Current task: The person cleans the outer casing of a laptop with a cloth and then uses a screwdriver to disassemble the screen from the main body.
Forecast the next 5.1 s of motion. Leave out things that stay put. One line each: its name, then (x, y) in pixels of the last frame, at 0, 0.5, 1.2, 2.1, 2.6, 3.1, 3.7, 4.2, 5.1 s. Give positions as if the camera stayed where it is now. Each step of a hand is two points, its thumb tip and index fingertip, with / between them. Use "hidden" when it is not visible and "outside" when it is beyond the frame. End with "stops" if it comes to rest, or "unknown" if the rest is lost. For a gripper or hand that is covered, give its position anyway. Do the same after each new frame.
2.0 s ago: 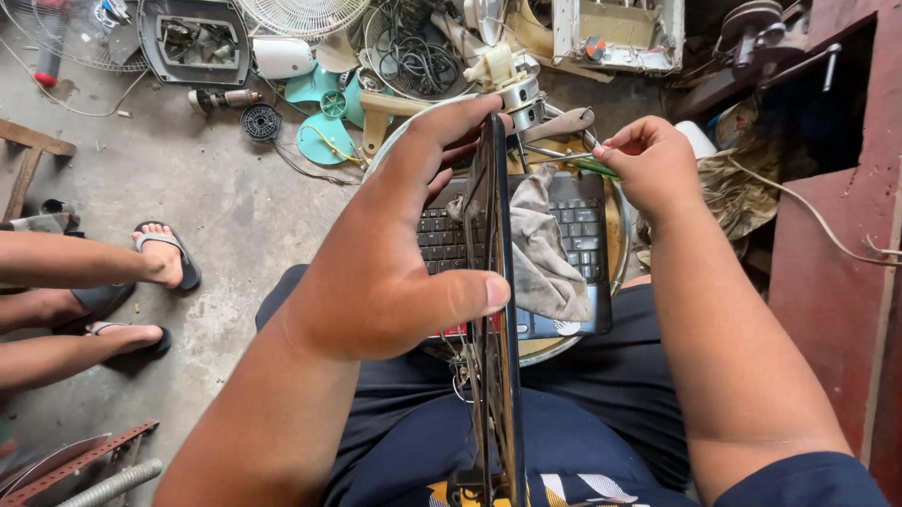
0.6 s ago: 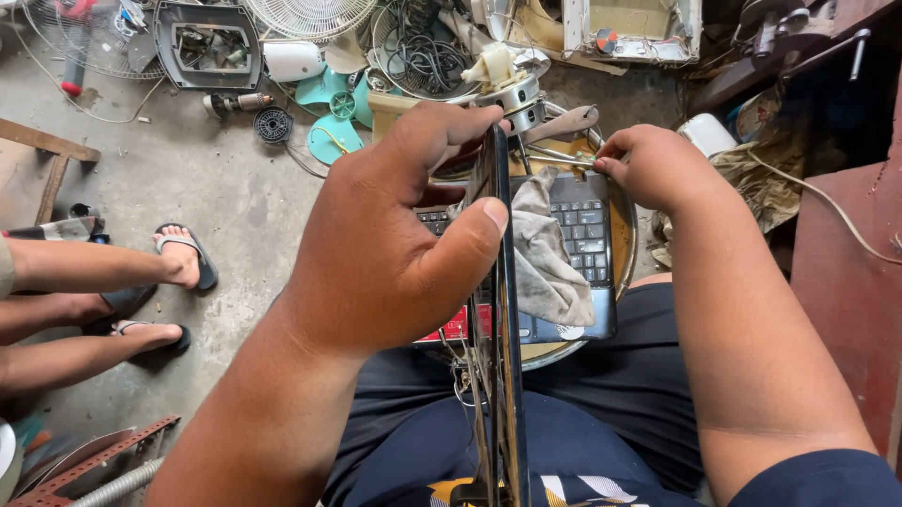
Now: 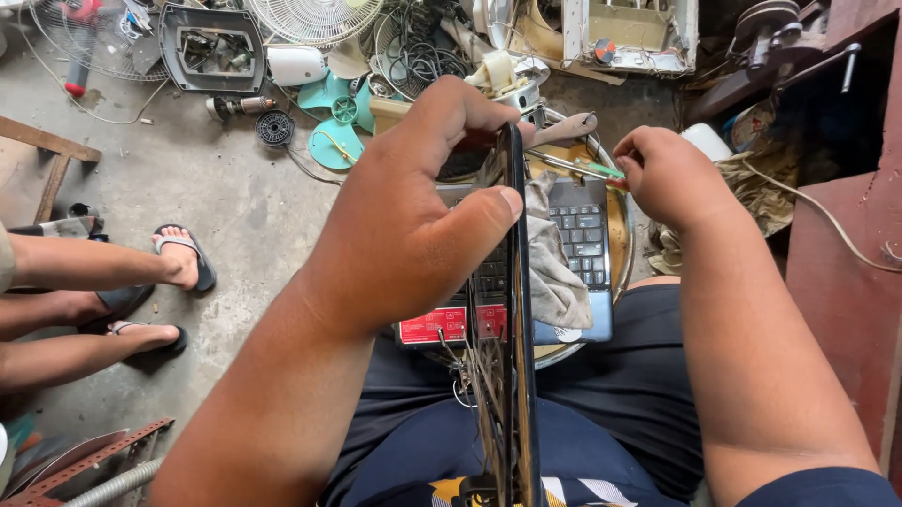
black laptop screen panel: (513, 321) (513, 327) (507, 346) (495, 346) (504, 356) (532, 352) (535, 355) (540, 357) (543, 335)
red-handled screwdriver: (599, 177) hidden hidden (622, 201) (677, 156) (768, 139) (755, 120) (774, 133) (605, 317)
left hand: (498, 200)/(513, 134) (507, 196)/(507, 139) (504, 214)/(535, 140) (492, 213)/(535, 134) (532, 243)/(552, 142) (567, 257)/(576, 137) (561, 274)/(590, 122) (566, 274)/(595, 124) (558, 232)/(559, 112)
right hand: (623, 168)/(623, 169) (622, 215)/(617, 200) (614, 241)/(617, 220) (637, 212)/(637, 208) (718, 153)/(707, 142) outside/(836, 102) (866, 53)/(805, 81) (839, 59)/(799, 97) (633, 424)/(708, 418)

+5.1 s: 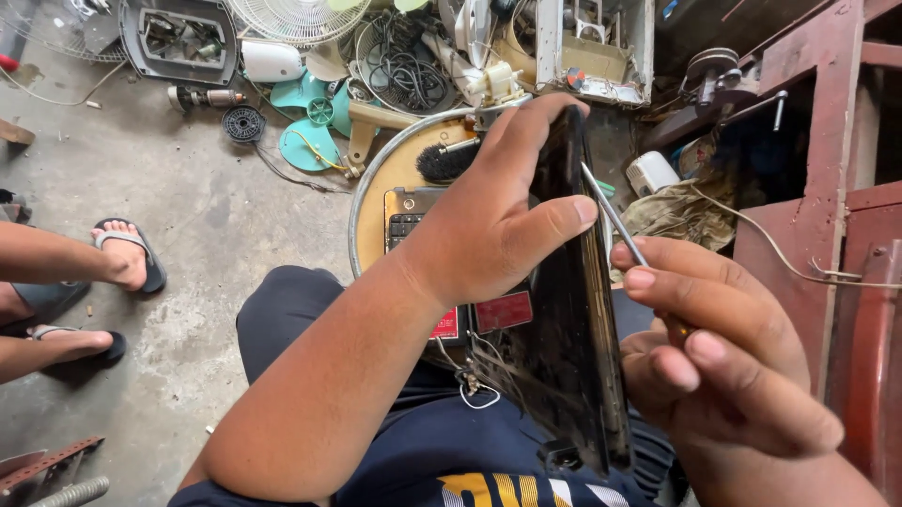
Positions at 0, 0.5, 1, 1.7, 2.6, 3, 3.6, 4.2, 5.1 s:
black laptop screen panel: (561, 307) (568, 309) (582, 314) (561, 313) (568, 313) (556, 321) (561, 324) stops
red-handled screwdriver: (645, 268) (650, 260) (707, 244) (644, 246) (671, 240) (735, 173) (738, 142) (706, 127) (703, 135)
left hand: (581, 209)/(580, 104) (584, 221)/(585, 106) (594, 231)/(584, 116) (570, 231)/(577, 113) (575, 239)/(576, 123) (585, 237)/(570, 122) (584, 236)/(553, 153) (619, 246)/(598, 123) (607, 252)/(595, 129)
right hand: (662, 370)/(732, 357) (665, 352)/(735, 348) (763, 315)/(818, 287) (648, 315)/(727, 313) (703, 319)/(793, 306) (901, 269)/(792, 199) outside/(781, 127) (825, 76)/(740, 112) (849, 88)/(751, 104)

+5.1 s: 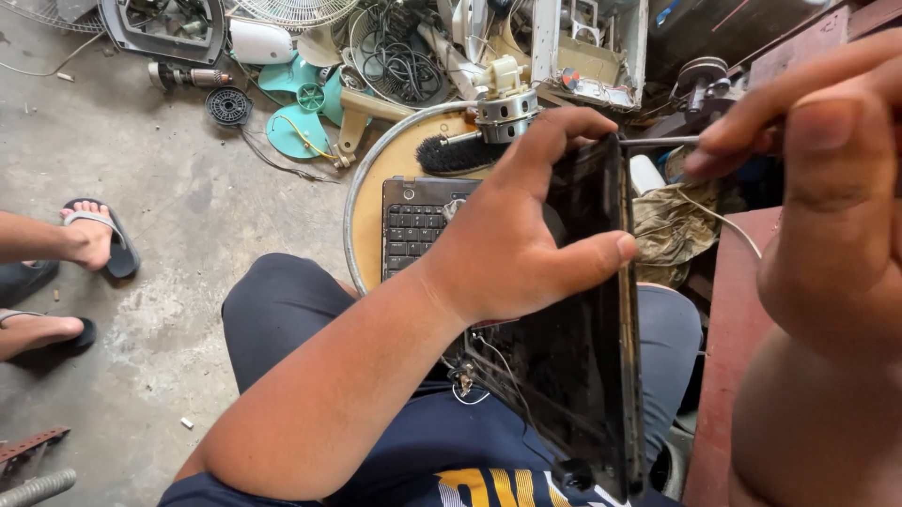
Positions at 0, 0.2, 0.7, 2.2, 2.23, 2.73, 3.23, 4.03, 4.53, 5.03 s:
black laptop screen panel: (572, 324) (572, 324) (570, 325) (584, 330) (584, 329) (581, 328) (574, 332) (584, 327) (594, 307) (605, 273)
red-handled screwdriver: (719, 138) (713, 135) (712, 138) (737, 240) (737, 239) (736, 245) (794, 287) (683, 234) (709, 288) (743, 310)
left hand: (617, 250)/(611, 127) (606, 253)/(608, 129) (588, 252)/(609, 137) (618, 250)/(606, 132) (618, 251)/(606, 131) (605, 246)/(611, 132) (623, 254)/(617, 135) (631, 162)/(637, 174) (620, 161)/(621, 164) (547, 193)/(550, 177)
right hand: (872, 97)/(765, 110) (854, 90)/(763, 110) (795, 111)/(742, 139) (798, 253)/(799, 244) (800, 252)/(803, 242) (795, 254)/(822, 249) (842, 319)/(820, 271) (632, 218)/(639, 219) (652, 288)/(651, 251) (666, 292)/(674, 244)

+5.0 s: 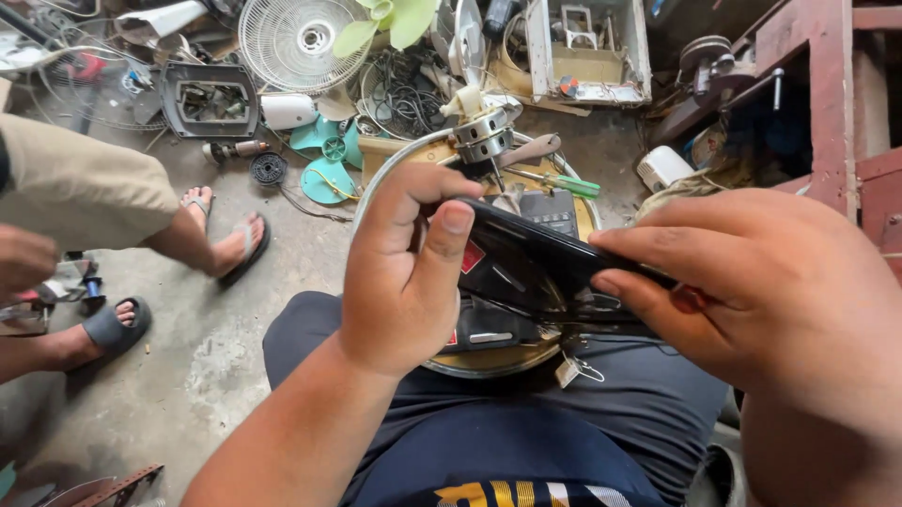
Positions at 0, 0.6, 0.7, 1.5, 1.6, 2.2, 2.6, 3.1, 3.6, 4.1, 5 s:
black laptop screen panel: (543, 275) (516, 287) (516, 287) (556, 303) (557, 301) (563, 297) (500, 274) (504, 272) (484, 285) (470, 310) (471, 281)
red-handled screwdriver: (688, 296) (712, 194) (715, 193) (711, 269) (716, 267) (730, 307) (710, 310) (706, 312) (691, 328) (680, 344) (583, 283)
left hand: (467, 211)/(475, 195) (491, 265)/(490, 242) (490, 265)/(491, 242) (539, 282)/(533, 263) (538, 280)/(533, 258) (554, 286)/(539, 258) (619, 285)/(600, 263) (622, 294)/(614, 264) (631, 291)/(624, 269) (606, 305)/(601, 277) (437, 205)/(417, 186)
right hand: (615, 286)/(614, 239) (555, 286)/(542, 250) (552, 283)/(540, 248) (607, 316)/(611, 281) (601, 308)/(608, 277) (644, 323)/(643, 280) (632, 307)/(644, 272) (616, 355)/(623, 271) (603, 345)/(616, 273) (591, 329)/(635, 292) (508, 268)/(539, 214)

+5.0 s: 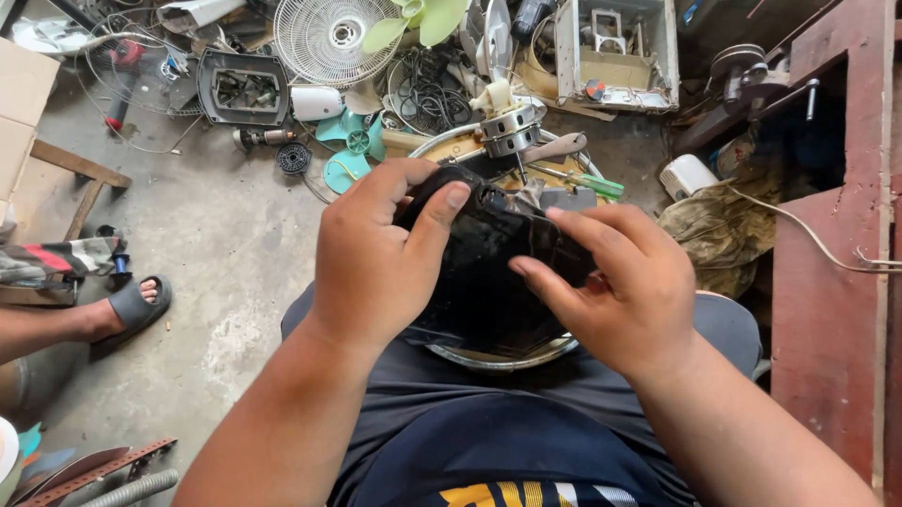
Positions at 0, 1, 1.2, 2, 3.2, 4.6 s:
black laptop screen panel: (486, 275) (477, 280) (476, 278) (498, 286) (479, 294) (482, 297)
red-handled screwdriver: (599, 282) (569, 245) (565, 254) (560, 179) (575, 283) (589, 277)
left hand: (455, 197)/(436, 179) (470, 212)/(475, 175) (472, 211)/(474, 186) (481, 247)/(474, 236) (473, 255)/(466, 207) (466, 244)/(475, 199)
right hand: (524, 264)/(557, 210) (523, 233)/(523, 222) (521, 240)/(521, 232) (506, 177)/(509, 165) (509, 269)/(515, 235) (509, 279)/(517, 237)

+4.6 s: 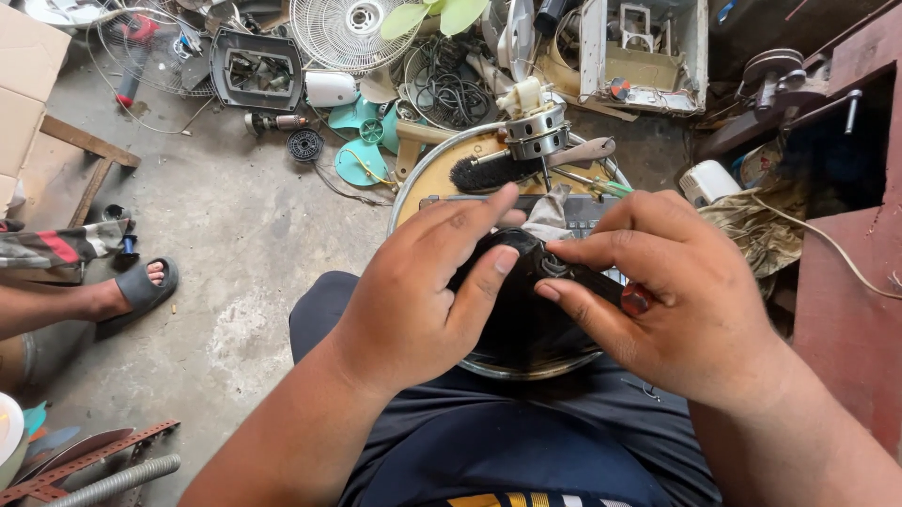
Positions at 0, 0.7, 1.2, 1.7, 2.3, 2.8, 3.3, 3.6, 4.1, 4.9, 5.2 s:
black laptop screen panel: (519, 310) (527, 303) (529, 297) (537, 306) (548, 313) (553, 307) (547, 292) (528, 281) (526, 283) (513, 280) (509, 233)
red-handled screwdriver: (636, 296) (654, 288) (685, 263) (648, 250) (645, 263) (678, 246) (713, 225) (667, 247) (658, 252) (632, 266) (651, 261)
left hand: (507, 255)/(519, 207) (491, 265)/(489, 253) (461, 285)/(457, 274) (479, 292)/(471, 285) (525, 292)/(500, 287) (499, 286)/(468, 299) (474, 269)/(441, 283) (455, 265)/(443, 264) (440, 262)/(434, 258) (457, 219)/(441, 219) (478, 202)/(412, 158)
right hand: (546, 291)/(558, 248) (570, 284)/(576, 247) (601, 264)/(608, 236) (568, 269)/(571, 214) (565, 280)/(561, 244) (598, 256)/(591, 228) (658, 252)/(636, 156) (617, 255)/(615, 248) (609, 257)/(608, 239) (593, 270)/(589, 252) (593, 249)/(594, 237)

